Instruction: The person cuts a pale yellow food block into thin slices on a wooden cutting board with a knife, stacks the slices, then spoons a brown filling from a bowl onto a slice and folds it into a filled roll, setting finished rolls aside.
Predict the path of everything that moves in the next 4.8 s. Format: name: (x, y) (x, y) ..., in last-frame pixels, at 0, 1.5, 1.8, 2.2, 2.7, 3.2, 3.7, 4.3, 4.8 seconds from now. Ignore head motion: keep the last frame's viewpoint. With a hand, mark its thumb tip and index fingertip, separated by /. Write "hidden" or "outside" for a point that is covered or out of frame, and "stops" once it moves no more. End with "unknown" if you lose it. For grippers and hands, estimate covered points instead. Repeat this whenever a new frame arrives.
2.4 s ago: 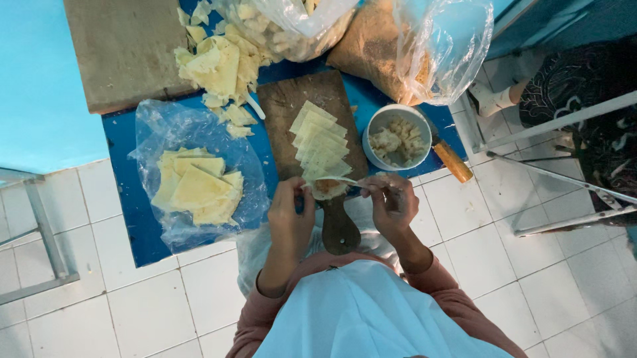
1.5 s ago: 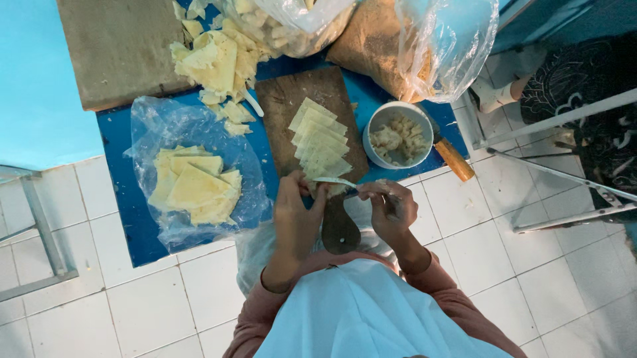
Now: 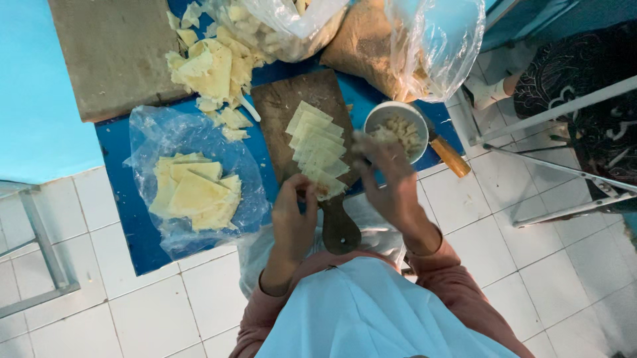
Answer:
thin pale yellow wrapper: (324, 186) (321, 186) (321, 187) (316, 181) (315, 179) (315, 176) (314, 173) (307, 162) (331, 158)
left hand: (312, 188)/(306, 180) (319, 204)/(315, 189) (314, 198)/(315, 188) (311, 191)/(313, 184) (314, 190)/(314, 182) (309, 183)/(311, 175) (308, 180)/(308, 171) (300, 169)/(299, 156) (318, 170)/(305, 150)
right hand: (364, 161)/(366, 137) (328, 193)/(324, 176) (327, 198)/(325, 175) (327, 189)/(319, 168) (326, 184)/(315, 162) (324, 181)/(315, 162) (327, 178)/(317, 159) (319, 167)/(310, 143) (338, 164)/(330, 122)

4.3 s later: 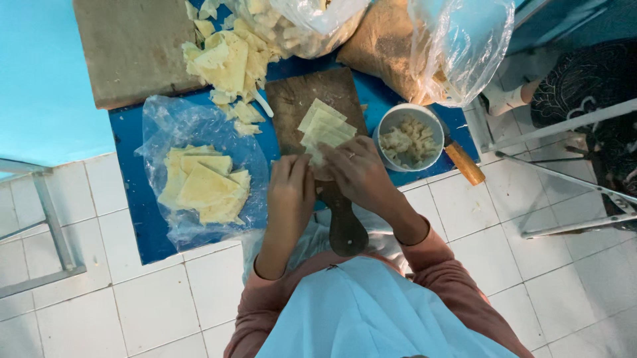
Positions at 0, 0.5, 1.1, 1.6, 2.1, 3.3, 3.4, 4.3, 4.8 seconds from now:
clear plastic spoon: hidden hidden (445, 74) (447, 63) (459, 67) (348, 175) (347, 175) (345, 176) (485, 99)
thin pale yellow wrapper: (317, 164) (343, 162) hidden hidden hidden hidden hidden hidden hidden
thin pale yellow wrapper: hidden hidden (335, 161) (337, 159) (334, 172) (331, 181) stops
left hand: (311, 170)/(310, 158) (329, 173)/(317, 152) (319, 171)/(304, 159) (324, 164)/(314, 158) (317, 173)/(311, 165) (314, 183)/(309, 174) (315, 183)/(310, 173) (325, 183)/(310, 167) (317, 180)/(310, 171)
right hand: (329, 169)/(322, 145) (349, 168)/(344, 125) (448, 72)/(459, 49) (451, 66)/(460, 41) (478, 66)/(493, 46) (375, 179)/(384, 166) (375, 181)/(384, 171) (377, 183)/(383, 176) (505, 106)/(530, 95)

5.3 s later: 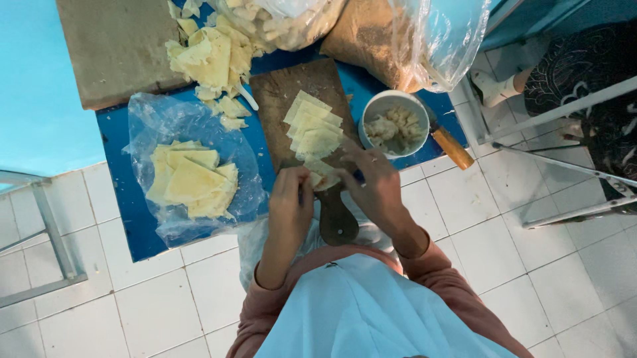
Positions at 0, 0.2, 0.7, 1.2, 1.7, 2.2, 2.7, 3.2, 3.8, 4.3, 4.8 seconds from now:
thin pale yellow wrapper: (321, 176) (321, 176) (321, 173) (316, 170) (316, 171) (315, 169) (314, 168) (310, 163) (307, 157) (318, 149) (320, 154)
left hand: (308, 180)/(306, 174) (310, 184)/(310, 175) (314, 185)/(314, 176) (312, 186)/(313, 176) (315, 189)/(313, 178) (309, 180)/(311, 171) (312, 180)/(311, 173) (309, 175)/(308, 168) (304, 167)/(304, 164) (302, 164)/(296, 151) (310, 162)/(304, 154)
right hand: (340, 171)/(347, 146) (339, 182)/(341, 153) (334, 177)/(334, 155) (323, 189)/(323, 164) (327, 182)/(321, 159) (327, 176)/(319, 147) (324, 178)/(316, 137) (325, 170)/(312, 143) (321, 170)/(307, 146) (327, 151)/(326, 132) (328, 154)/(334, 114)

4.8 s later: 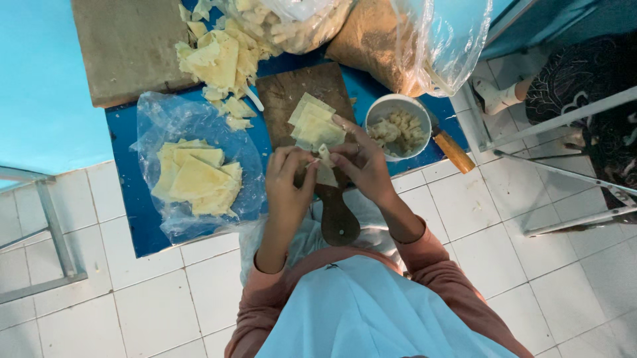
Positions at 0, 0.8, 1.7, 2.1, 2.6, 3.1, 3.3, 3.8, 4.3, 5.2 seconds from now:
clear plastic spoon: hidden hidden hidden hidden (437, 80) (440, 78) (442, 80) (456, 90) (350, 165) (337, 170)
thin pale yellow wrapper: (324, 156) (337, 156) (324, 153) hidden hidden hidden hidden hidden hidden hidden
thin pale yellow wrapper: hidden hidden hidden (320, 149) (322, 149) (322, 166) (321, 167) (323, 172) stops
left hand: (315, 164)/(310, 156) (317, 176)/(320, 154) (310, 148)/(311, 143) (301, 157)/(305, 148) (308, 159)/(310, 156) (299, 173)/(305, 164) (302, 171)/(304, 164) (309, 178)/(309, 165) (305, 181)/(297, 177) (299, 173)/(296, 169)
right hand: (333, 157)/(339, 118) (343, 156)/(346, 115) (328, 155)/(322, 103) (346, 155)/(336, 124) (433, 87)/(446, 66) (446, 70)/(457, 51) (462, 69)/(472, 50) (485, 97)/(499, 81) (375, 165)/(379, 148) (365, 178)/(366, 173)

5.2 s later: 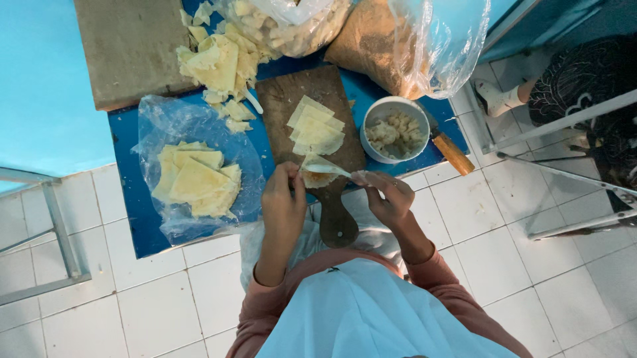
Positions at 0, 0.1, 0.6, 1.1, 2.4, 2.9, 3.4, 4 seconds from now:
clear plastic spoon: (335, 170) (336, 170) (461, 92) hidden hidden hidden hidden hidden
left hand: (298, 173)/(295, 169) (298, 174)/(295, 170) (308, 173)/(303, 170) (310, 178)/(309, 170) (313, 181)/(313, 168) (318, 193)/(316, 175) (314, 179)/(315, 170) (313, 179)/(312, 171)
right hand: (364, 178)/(364, 173) (363, 179)/(364, 174) (480, 108)/(509, 88) (341, 175)/(345, 151) (326, 182)/(324, 160) (327, 183)/(318, 159) (329, 177)/(325, 153) (324, 175)/(318, 151)

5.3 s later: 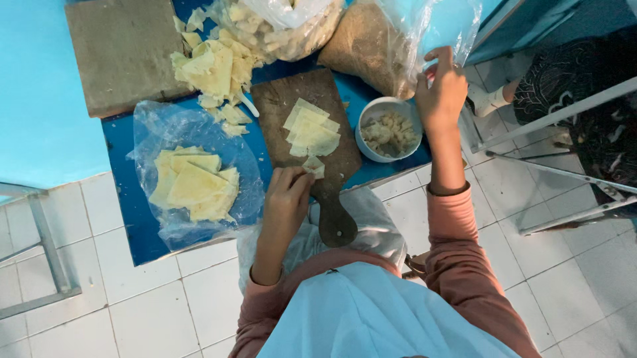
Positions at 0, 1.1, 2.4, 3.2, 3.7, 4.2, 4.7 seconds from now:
clear plastic spoon: (425, 72) (341, 164) (439, 111) (430, 84) stops
thin pale yellow wrapper: (314, 168) (317, 175) (316, 175) (316, 174) (315, 170) (314, 168) (306, 157)
left hand: (309, 185)/(311, 176) (311, 192)/(314, 181) (311, 192)/(314, 182) (311, 192)/(313, 180) (309, 181)/(309, 174) (307, 177)/(307, 169) (299, 164)/(298, 151)
right hand: (423, 76)/(433, 59) (373, 158)/(377, 153) (484, 106)/(499, 104) (324, 189)/(320, 174) (326, 178)/(317, 151) (324, 174)/(312, 153) (320, 165)/(315, 147)

